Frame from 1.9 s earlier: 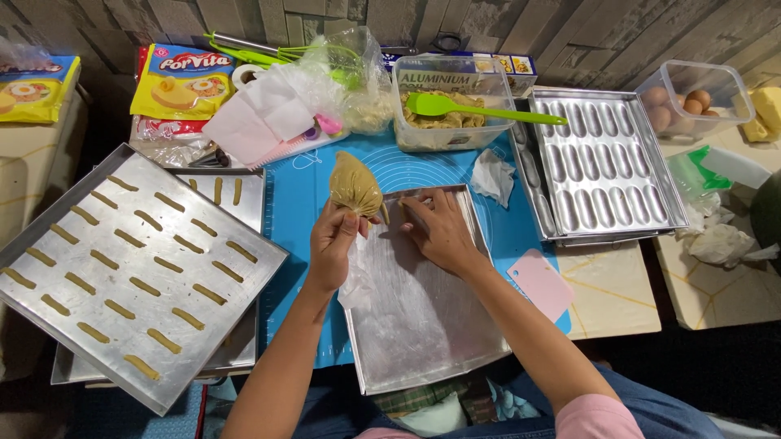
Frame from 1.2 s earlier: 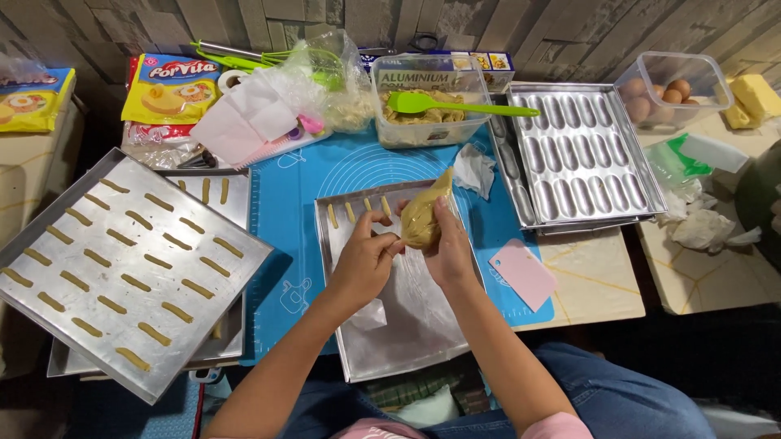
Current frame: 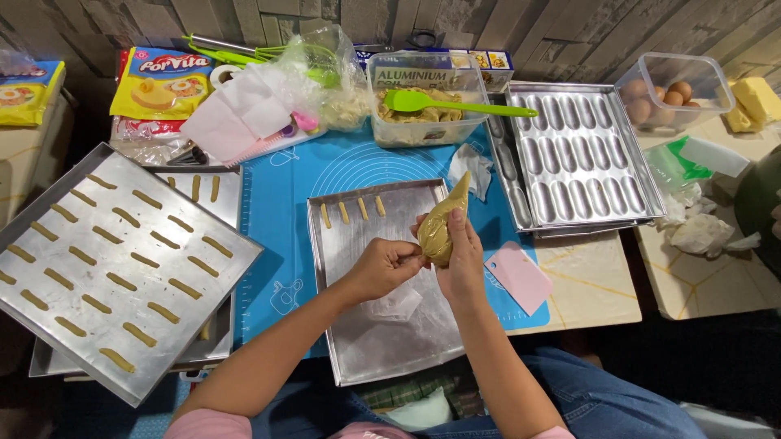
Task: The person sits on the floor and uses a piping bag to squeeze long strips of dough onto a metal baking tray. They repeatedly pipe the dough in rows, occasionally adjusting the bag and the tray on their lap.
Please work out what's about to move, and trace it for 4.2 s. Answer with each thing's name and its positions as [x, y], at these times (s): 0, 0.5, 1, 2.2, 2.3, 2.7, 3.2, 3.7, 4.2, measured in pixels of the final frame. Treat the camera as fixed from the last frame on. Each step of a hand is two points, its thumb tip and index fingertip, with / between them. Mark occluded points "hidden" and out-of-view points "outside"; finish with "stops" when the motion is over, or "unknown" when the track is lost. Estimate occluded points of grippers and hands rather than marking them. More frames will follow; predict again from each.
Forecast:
plastic piping bag filled with dough: [441, 232] [437, 233] [437, 235] [421, 242] [421, 243] [413, 238] stops
left hand: [427, 258]/[427, 270] [422, 254]/[429, 266] [422, 265]/[424, 274] [421, 275]/[406, 289] [423, 278]/[406, 290] [412, 285]/[401, 297] [418, 279]/[401, 292] stops
right hand: [460, 210]/[440, 207] [457, 212]/[437, 212] [456, 213]/[437, 213] [408, 214]/[405, 221] [406, 221]/[407, 225] [399, 214]/[404, 223] stops

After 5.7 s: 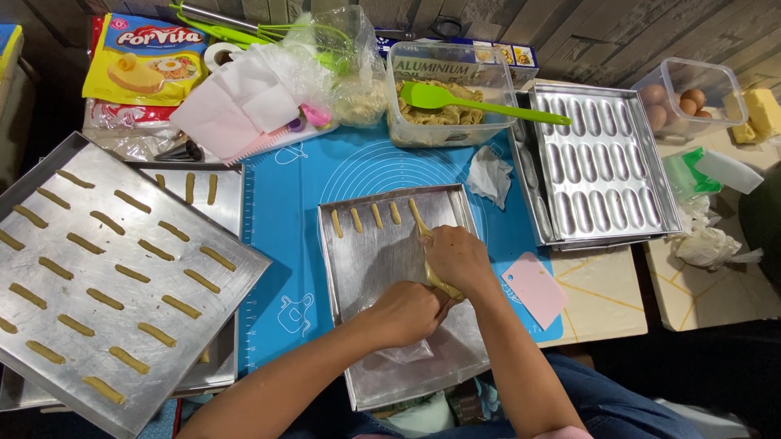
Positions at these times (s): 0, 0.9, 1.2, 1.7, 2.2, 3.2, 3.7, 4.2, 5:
plastic piping bag filled with dough: [438, 263] [465, 252] [493, 248] [470, 251] [455, 253] [452, 251] [451, 254] [453, 258] [458, 261]
left hand: [450, 308]/[424, 326] [460, 296]/[447, 304] [471, 287]/[461, 295] [457, 301]/[448, 303] [459, 300]/[437, 312] [455, 297]/[432, 308] [452, 301]/[433, 310] [454, 304]/[436, 314] [467, 306]/[436, 318]
right hand: [428, 240]/[433, 250] [461, 241]/[458, 221] [484, 238]/[483, 216] [454, 236]/[452, 234] [440, 232]/[445, 219] [442, 222]/[450, 228] [440, 224]/[450, 231] [440, 225]/[450, 237] [445, 232]/[452, 241]

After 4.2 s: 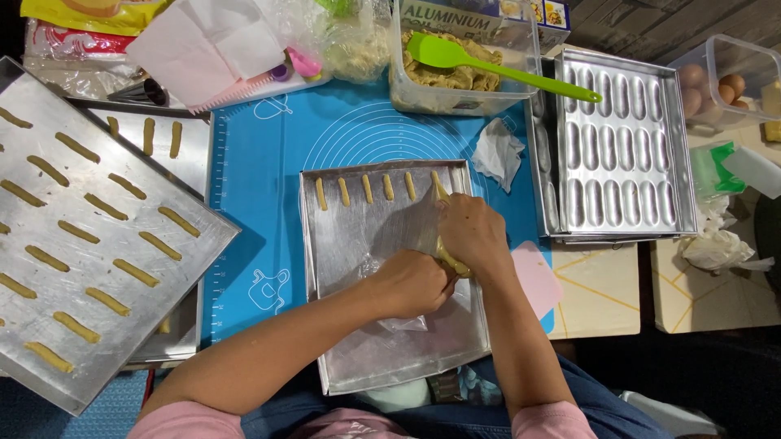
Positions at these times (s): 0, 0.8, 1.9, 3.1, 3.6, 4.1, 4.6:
plastic piping bag filled with dough: [449, 240] [454, 244] [494, 249] [407, 312] [399, 292] [410, 297] [408, 297]
left hand: [445, 291]/[424, 299] [459, 296]/[424, 304] [460, 284]/[451, 280] [388, 358]/[390, 374] [364, 324]/[369, 343] [388, 332]/[392, 350] [390, 334]/[396, 332]
right hand: [439, 203]/[448, 216] [444, 211]/[450, 221] [540, 222]/[515, 192] [473, 302]/[404, 266] [413, 249]/[377, 261] [424, 253]/[395, 265] [421, 255]/[394, 265]

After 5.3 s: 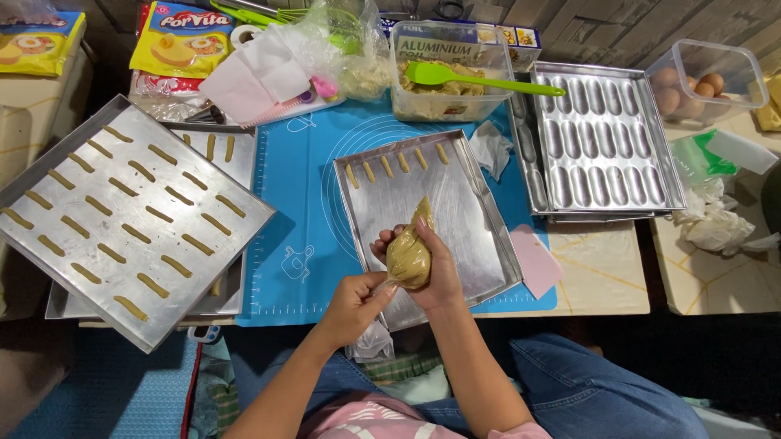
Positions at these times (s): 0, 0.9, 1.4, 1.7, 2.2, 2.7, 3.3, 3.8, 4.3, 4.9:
plastic piping bag filled with dough: [409, 256] [406, 254] [399, 262] [387, 257] [320, 240] [315, 242] [372, 255] [394, 241] [387, 252] [387, 251]
left hand: [393, 290]/[403, 287] [385, 283]/[388, 298] [375, 281]/[386, 294] [357, 270]/[377, 284] [308, 267]/[323, 284] [306, 263]/[319, 286] [373, 276]/[363, 302] [375, 280]/[380, 291] [388, 301]/[386, 306] [387, 297]/[386, 304]
right hand: [419, 219]/[398, 232] [466, 225]/[389, 213] [480, 227]/[393, 203] [484, 228]/[390, 204] [422, 237]/[413, 203] [505, 214]/[454, 209] [407, 242]/[378, 260] [379, 243]/[382, 208] [373, 235]/[367, 233] [371, 225]/[386, 242]

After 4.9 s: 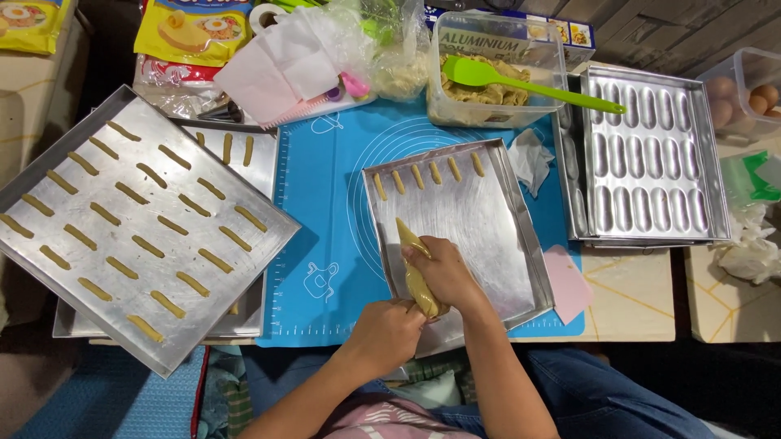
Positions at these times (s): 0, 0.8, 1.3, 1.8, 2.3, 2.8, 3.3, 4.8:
plastic piping bag filled with dough: [417, 274] [409, 265] [410, 268] [412, 272] [414, 276] [416, 281] [420, 286] [437, 276]
left hand: [415, 321]/[414, 329] [408, 310]/[404, 321] [409, 312]/[405, 322] [416, 310]/[408, 325] [416, 319]/[412, 326] [419, 322]/[415, 330] [421, 327]/[415, 337] [450, 315]/[434, 331]
right hand: [403, 247]/[418, 266] [397, 237]/[408, 257] [400, 239]/[410, 259] [405, 248]/[402, 258] [406, 252]/[405, 262] [409, 259]/[406, 268] [410, 262]/[408, 271] [417, 245]/[415, 259]

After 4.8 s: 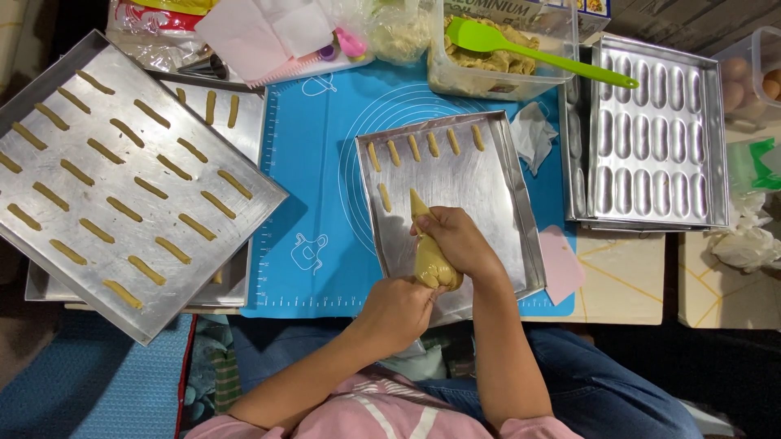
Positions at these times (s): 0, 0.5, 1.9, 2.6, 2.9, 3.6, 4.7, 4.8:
plastic piping bag filled with dough: [432, 252] [425, 244] [425, 238] [428, 243] [429, 246] [431, 252] [433, 258] [433, 258]
left hand: [443, 292]/[426, 308] [434, 280]/[416, 301] [442, 274]/[422, 298] [444, 278]/[427, 302] [446, 283]/[428, 305] [448, 287]/[428, 310] stops
right hand: [412, 220]/[410, 235] [408, 213]/[408, 231] [416, 207]/[412, 221] [419, 213]/[415, 228] [421, 217]/[416, 229] [422, 222]/[416, 232] [424, 229]/[418, 238] [426, 230]/[419, 238]

